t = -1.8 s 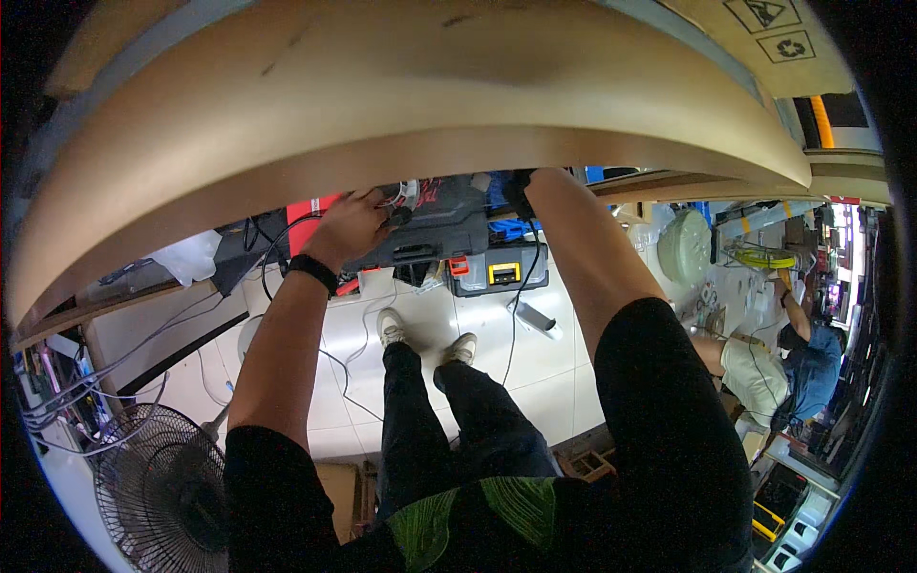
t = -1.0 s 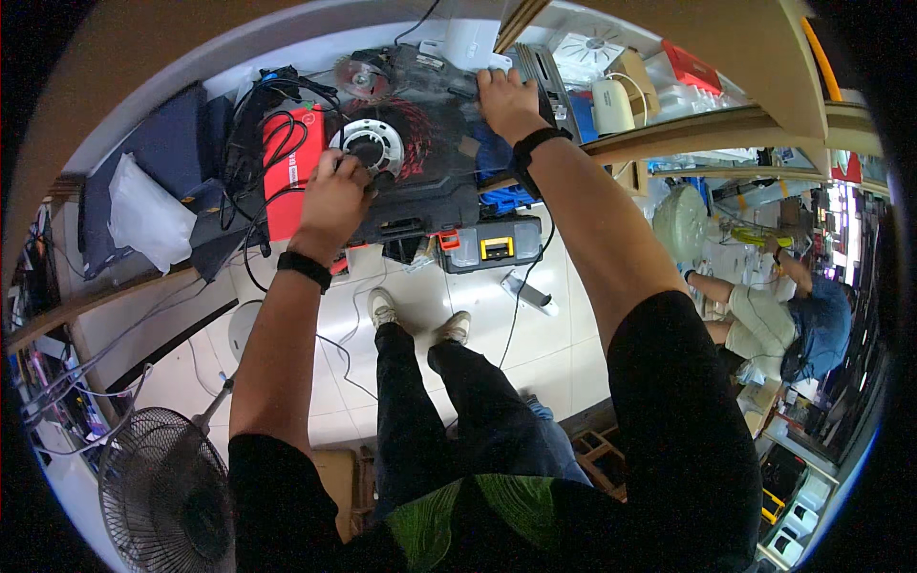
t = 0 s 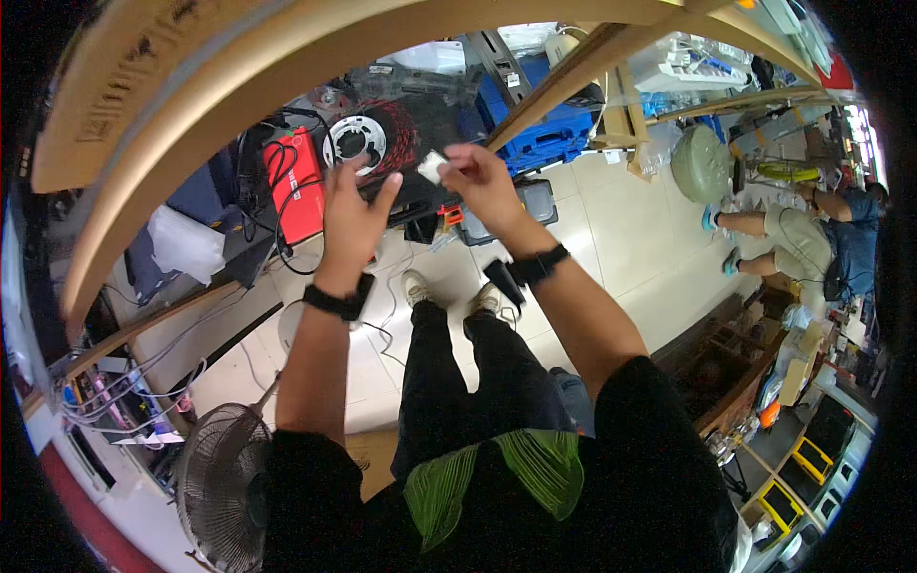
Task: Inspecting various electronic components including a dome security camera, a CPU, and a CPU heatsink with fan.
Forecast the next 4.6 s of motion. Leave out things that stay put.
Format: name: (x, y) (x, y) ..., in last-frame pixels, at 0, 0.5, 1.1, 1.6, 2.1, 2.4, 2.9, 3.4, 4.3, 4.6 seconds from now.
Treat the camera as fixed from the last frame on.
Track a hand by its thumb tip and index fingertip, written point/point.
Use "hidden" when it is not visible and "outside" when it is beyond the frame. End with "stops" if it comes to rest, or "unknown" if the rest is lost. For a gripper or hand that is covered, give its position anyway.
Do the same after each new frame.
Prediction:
square CPU chip: (433, 168) (607, 415) (696, 568) outside outside outside (705, 550) (767, 466) (799, 499) (782, 524)
left hand: (395, 187)/(363, 157) (588, 456)/(601, 421) outside unknown
right hand: (443, 175)/(447, 164) (658, 438)/(650, 406) (712, 561)/(725, 569) (708, 571)/outside (714, 563)/outside (718, 558)/outside (700, 562)/(736, 554) (789, 473)/(804, 447) (754, 547)/(811, 501) (739, 568)/(795, 525)

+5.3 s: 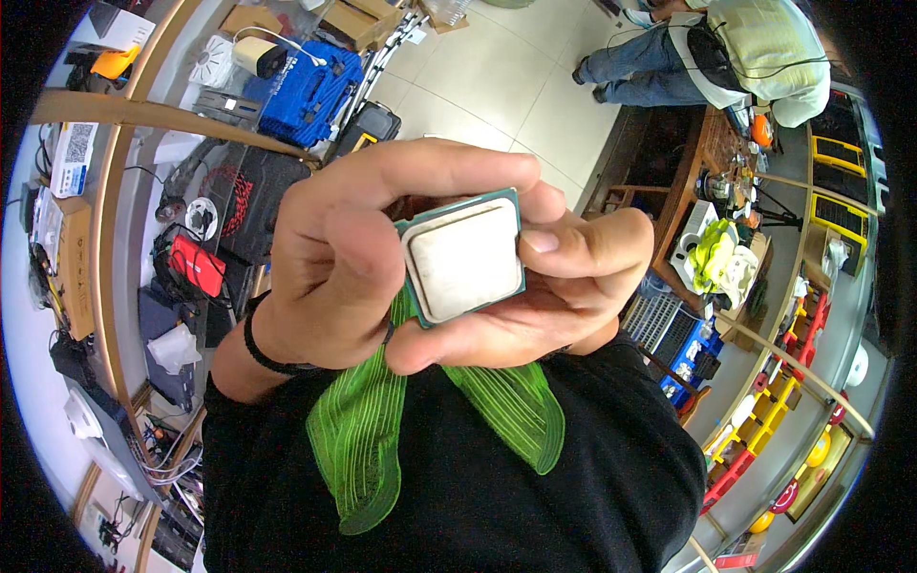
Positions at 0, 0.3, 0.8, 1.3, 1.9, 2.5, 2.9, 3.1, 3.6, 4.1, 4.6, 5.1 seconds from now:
square CPU chip: (463, 258) (470, 252) (463, 249) (452, 250) (440, 256) (437, 248) (421, 239) (413, 238) (361, 203) (294, 151) (280, 117) (276, 116)
left hand: (319, 247)/(509, 177) (360, 239)/(515, 166) (355, 228)/(508, 169) (293, 256)/(448, 160) (336, 248)/(488, 149) (314, 242)/(487, 146) (255, 246)/(437, 140) (235, 255)/(417, 144) (210, 227)/(370, 97) (170, 207)/(309, 58) (147, 145)/(330, 31) (128, 174)/(308, 21)
right hand: (412, 358)/(540, 252) (415, 350)/(540, 247) (407, 342)/(516, 214) (407, 351)/(547, 238) (404, 373)/(544, 254) (400, 345)/(485, 224) (395, 356)/(451, 227) (392, 350)/(435, 226) (370, 321)/(389, 202) (316, 282)/(362, 131) (331, 254)/(399, 69) (313, 261)/(339, 70)

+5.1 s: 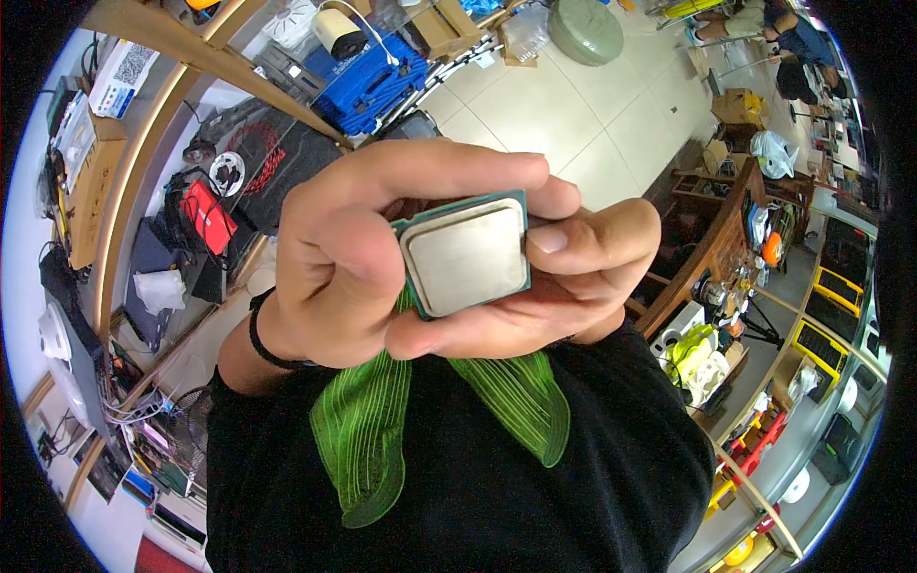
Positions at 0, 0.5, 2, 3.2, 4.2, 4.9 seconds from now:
square CPU chip: (464, 256) (455, 286) (421, 338) (386, 364) (387, 377) (382, 378)
left hand: (296, 274)/(511, 151) (235, 309)/(509, 191) (412, 359)/(412, 387) (371, 400)/(338, 434) (372, 401)/(341, 440) (373, 414)/(345, 457)
right hand: (427, 358)/(527, 233) (406, 360)/(497, 242) (417, 384)/(433, 356) (425, 403)/(542, 332) (422, 419)/(509, 345) (405, 414)/(448, 371)

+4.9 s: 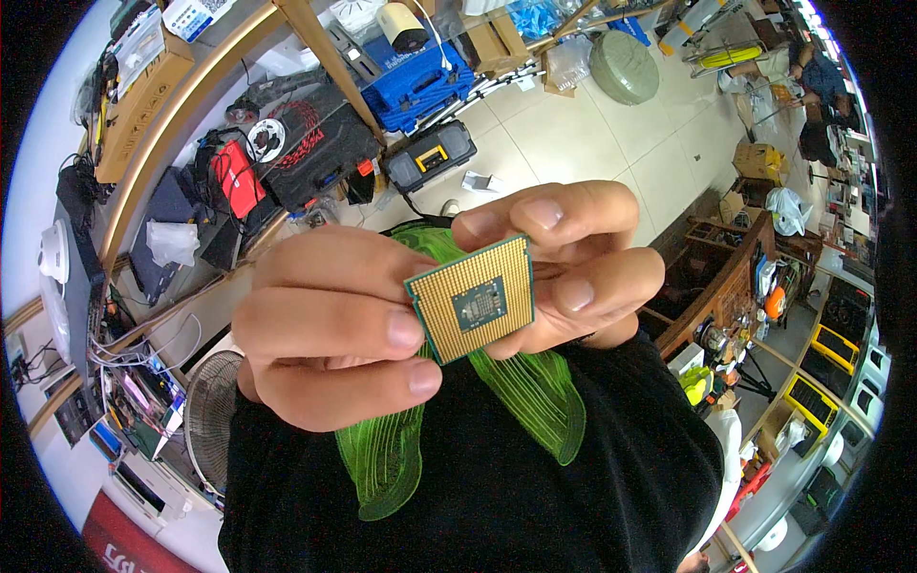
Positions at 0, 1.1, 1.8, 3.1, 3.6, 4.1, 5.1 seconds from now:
square CPU chip: (474, 301) (451, 326) (450, 338) (438, 358) (436, 355) (435, 383) (435, 459)
left hand: (441, 353)/(417, 386) (432, 331)/(439, 358) (453, 360)/(426, 367) (441, 365)/(423, 367) (443, 358)/(412, 354) (432, 383)/(396, 399) (414, 437)/(381, 482)
right hand: (487, 347)/(553, 290) (445, 369)/(548, 309) (448, 393)/(562, 322) (427, 395)/(559, 354) (421, 398)/(555, 366) (422, 427)/(564, 414) (496, 476)/(570, 449)

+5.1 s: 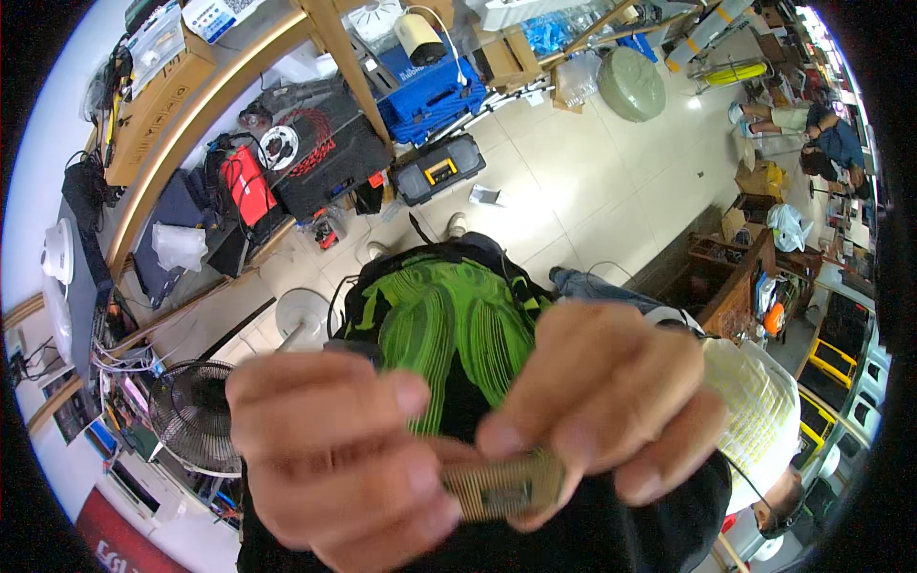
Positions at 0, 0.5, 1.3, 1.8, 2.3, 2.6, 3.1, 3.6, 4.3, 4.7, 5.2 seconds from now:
square CPU chip: (499, 487) (490, 403) (487, 427) (477, 431) (462, 428) (458, 422) (453, 427) (453, 433) (441, 449) (433, 448) (354, 294)
left hand: (472, 466)/(451, 512) (427, 409)/(465, 436) (450, 425)/(461, 426) (439, 433)/(457, 457) (448, 424)/(440, 436) (443, 403)/(417, 418) (453, 413)/(424, 424) (417, 423)/(416, 449) (414, 463)/(430, 504) (396, 455)/(422, 493) (369, 310)/(334, 290)
right hand: (548, 498)/(619, 473) (468, 449)/(645, 392) (471, 464)/(637, 436) (457, 468)/(629, 451) (430, 448)/(582, 481) (439, 444)/(586, 475) (414, 441)/(563, 494) (443, 455)/(597, 447) (441, 460)/(566, 454) (427, 461)/(558, 456) (392, 290)/(401, 249)

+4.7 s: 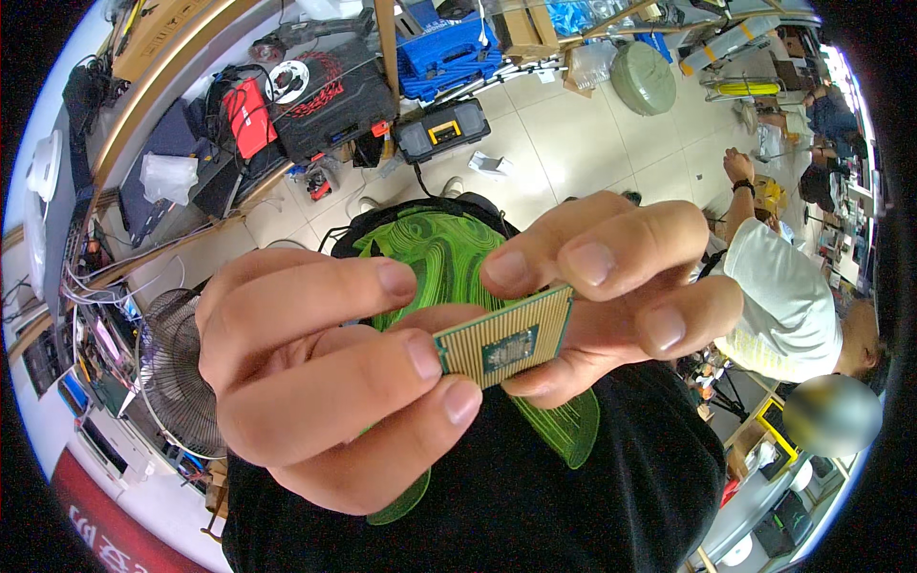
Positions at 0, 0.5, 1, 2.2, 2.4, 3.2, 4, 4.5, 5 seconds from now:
square CPU chip: (504, 341) (387, 176) (294, 85) outside outside outside hidden hidden hidden
left hand: (423, 380)/(477, 418) (394, 209)/(360, 174) (309, 112)/(287, 64) outside outside (369, 159)/(362, 144) (335, 204)/(330, 190) (355, 260)/(347, 248) (365, 267)/(356, 257)
right hand: (471, 381)/(678, 325) (422, 190)/(442, 140) (326, 90)/(337, 57) (495, 111)/(494, 92) unknown

